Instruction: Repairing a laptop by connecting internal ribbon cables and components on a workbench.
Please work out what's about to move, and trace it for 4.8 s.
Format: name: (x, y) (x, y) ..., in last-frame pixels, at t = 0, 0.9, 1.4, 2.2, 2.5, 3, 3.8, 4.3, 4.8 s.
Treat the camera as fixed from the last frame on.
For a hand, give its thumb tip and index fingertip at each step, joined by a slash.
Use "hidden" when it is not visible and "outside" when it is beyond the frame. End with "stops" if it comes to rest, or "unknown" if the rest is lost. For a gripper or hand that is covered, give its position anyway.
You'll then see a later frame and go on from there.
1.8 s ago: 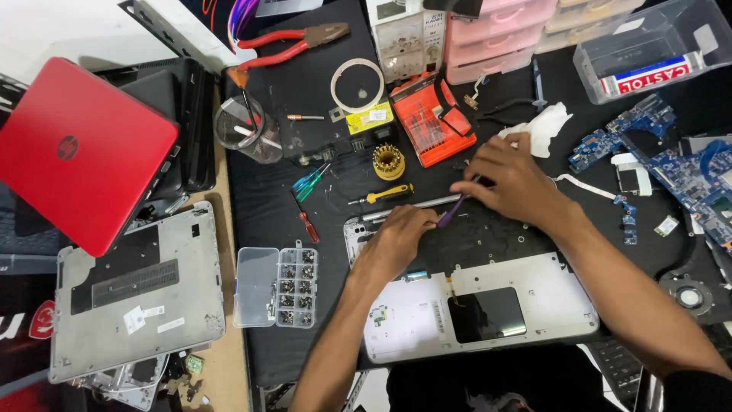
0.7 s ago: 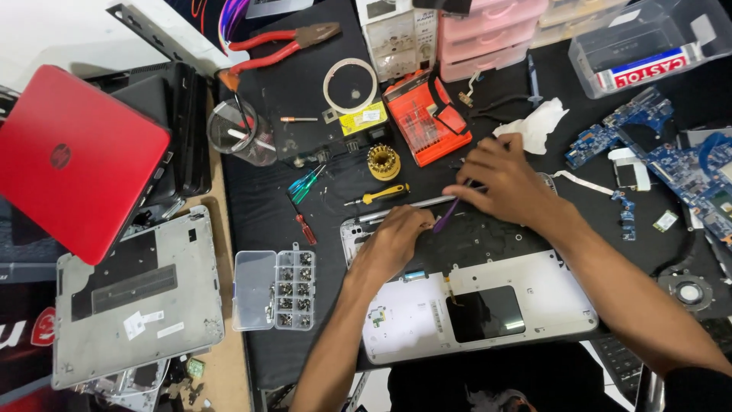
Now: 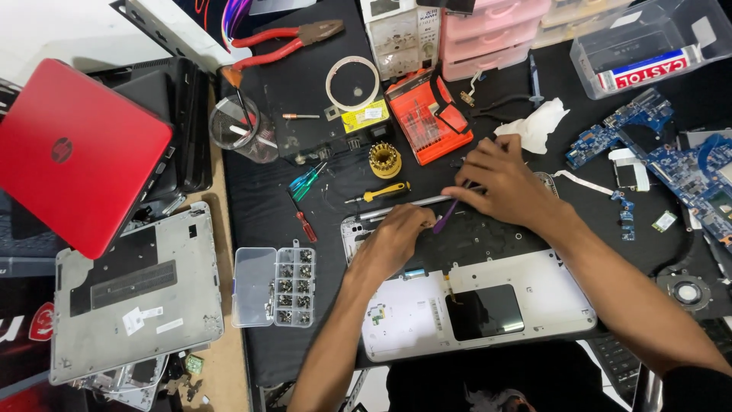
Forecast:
purple and green hand tool: (448, 213) (454, 202) stops
right hand: (443, 191)/(462, 186) (452, 177)/(470, 174) (450, 181)/(468, 177) (452, 182)/(469, 178) (456, 175)/(474, 174) (453, 178)/(472, 175) (457, 173)/(475, 170) (450, 182)/(469, 179) (455, 174)/(475, 172)

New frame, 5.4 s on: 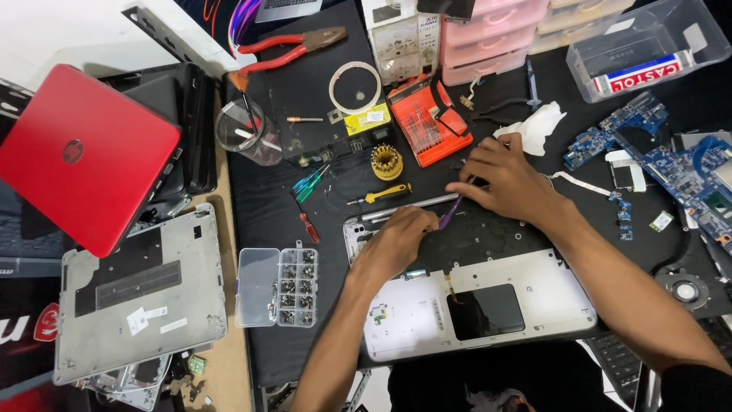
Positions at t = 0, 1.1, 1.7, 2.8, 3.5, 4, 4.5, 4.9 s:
right hand: (448, 186)/(467, 183) (449, 186)/(467, 182) (455, 176)/(473, 174) (454, 177)/(474, 173) (451, 184)/(470, 179) (458, 172)/(476, 171) (451, 182)/(469, 178) (450, 184)/(469, 181)

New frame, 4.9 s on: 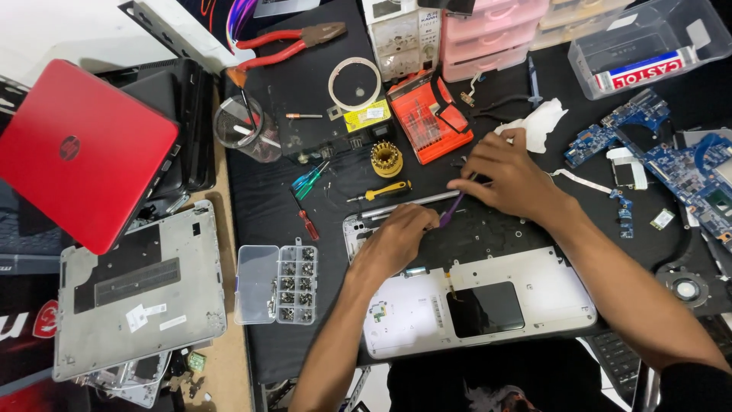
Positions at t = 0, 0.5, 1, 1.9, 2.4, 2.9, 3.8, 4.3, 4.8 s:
purple and green hand tool: (454, 206) (455, 195) (454, 214) (455, 224) (452, 228) (459, 209) (458, 198) (460, 195) (454, 206)
left hand: (428, 220)/(434, 229) (429, 220)/(437, 227) (432, 221)/(437, 223) (433, 221)/(435, 227) (430, 216)/(431, 207) (437, 223)/(434, 217) (440, 228)/(430, 226) (432, 222)/(432, 222) (427, 231)/(425, 223)
right hand: (449, 182)/(468, 178) (455, 169)/(472, 168) (443, 217)/(450, 194) (441, 213)/(444, 201) (442, 219)/(449, 205) (452, 216)/(467, 189) (452, 186)/(473, 176) (455, 182)/(475, 174) (448, 195)/(470, 185)

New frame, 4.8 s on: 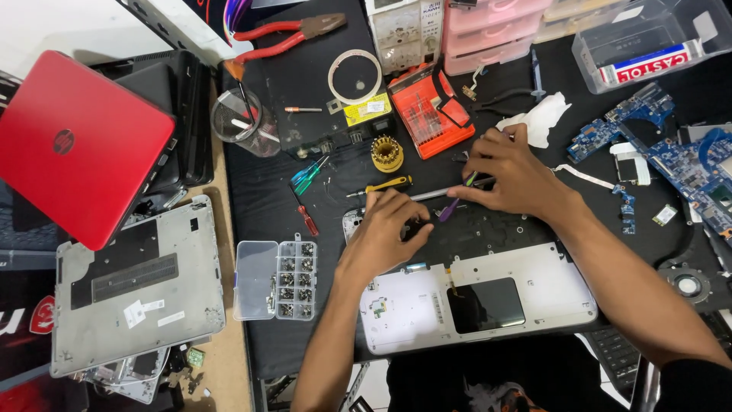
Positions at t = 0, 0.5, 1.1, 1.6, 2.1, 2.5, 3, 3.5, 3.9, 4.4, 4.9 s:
left hand: (428, 227)/(427, 219) (430, 213)/(431, 210) (433, 211)/(429, 213) (431, 210)/(428, 213) (432, 212)/(429, 215) (431, 211)/(429, 213) (433, 213)/(431, 213) stops
right hand: (449, 190)/(472, 181) (447, 190)/(467, 180) (448, 186)/(469, 176) (447, 193)/(469, 183) (447, 197)/(467, 185) (445, 196)/(466, 184) (446, 200)/(466, 186) (441, 202)/(462, 188) (450, 192)/(472, 178) (447, 199)/(469, 183) (442, 204)/(464, 188)

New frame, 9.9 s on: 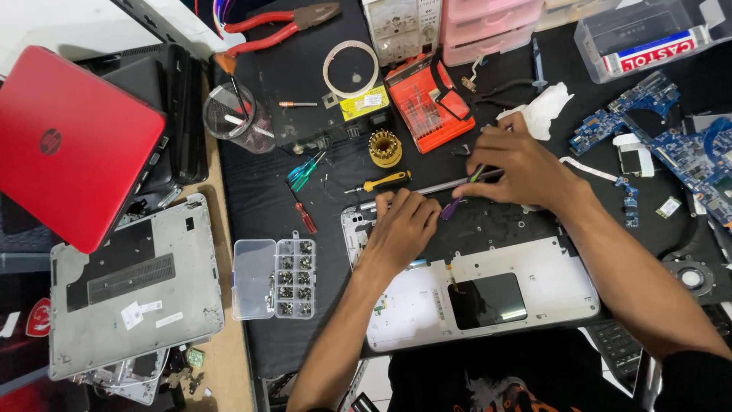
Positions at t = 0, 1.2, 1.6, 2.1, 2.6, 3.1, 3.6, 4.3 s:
right hand: (450, 192)/(471, 174) (445, 200)/(463, 184) (450, 195)/(472, 179) (456, 187)/(480, 171) (452, 193)/(474, 177) (444, 207)/(463, 190) (452, 193)/(472, 177) (451, 199)/(471, 180)

